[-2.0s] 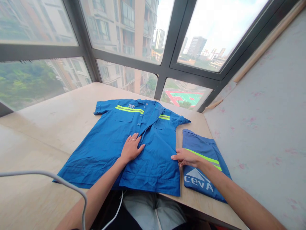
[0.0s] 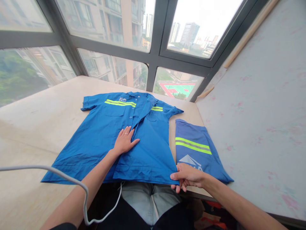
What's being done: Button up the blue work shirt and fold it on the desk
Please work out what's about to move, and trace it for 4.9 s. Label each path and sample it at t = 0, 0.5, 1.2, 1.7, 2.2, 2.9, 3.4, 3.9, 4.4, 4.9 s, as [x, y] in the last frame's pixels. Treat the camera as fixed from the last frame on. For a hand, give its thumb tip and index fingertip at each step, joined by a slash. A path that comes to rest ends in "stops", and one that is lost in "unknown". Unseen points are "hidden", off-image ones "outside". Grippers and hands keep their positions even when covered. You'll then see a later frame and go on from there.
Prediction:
right hand: [171, 178]/[174, 183] [166, 176]/[183, 190] [140, 133]/[138, 130] [151, 124]/[154, 119] unknown

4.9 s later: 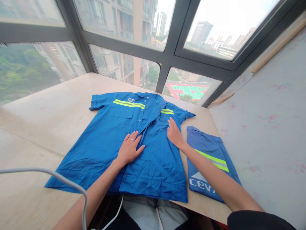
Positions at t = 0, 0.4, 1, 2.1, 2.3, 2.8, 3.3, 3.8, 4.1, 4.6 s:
right hand: [169, 128]/[167, 120] [162, 134]/[165, 125] [164, 133]/[167, 124] [166, 133]/[166, 127] stops

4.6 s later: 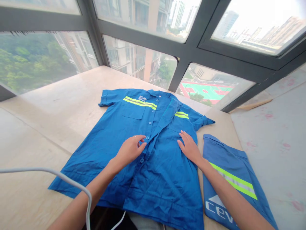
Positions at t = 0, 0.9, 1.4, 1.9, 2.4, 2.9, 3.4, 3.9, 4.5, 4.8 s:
left hand: [144, 144]/[146, 139] [149, 137]/[148, 138] [149, 137]/[149, 137] [149, 136]/[149, 136] [151, 139]/[149, 138] [148, 140]/[149, 139] stops
right hand: [178, 140]/[178, 133] [153, 137]/[149, 139] stops

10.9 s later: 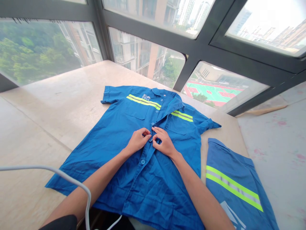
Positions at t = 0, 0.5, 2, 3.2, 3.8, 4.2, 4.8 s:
blue short-sleeved button-up work shirt: [144, 141] [144, 141] [144, 141] [142, 161] stops
right hand: [154, 141]/[153, 142] [150, 142]/[152, 141] [150, 139]/[151, 136] [155, 144]/[159, 132] unknown

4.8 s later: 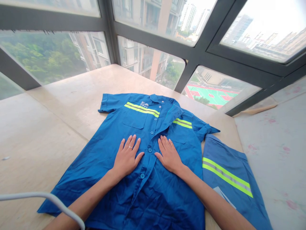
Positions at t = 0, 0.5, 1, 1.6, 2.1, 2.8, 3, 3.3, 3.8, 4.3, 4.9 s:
right hand: [155, 153]/[158, 140] [155, 153]/[157, 139] [155, 153]/[157, 140] [157, 135]/[153, 131] [159, 136]/[154, 136] [158, 134]/[154, 133] [160, 134]/[155, 133] [161, 132]/[156, 131] [158, 134]/[155, 134] [157, 135]/[154, 135] [156, 134]/[152, 133]

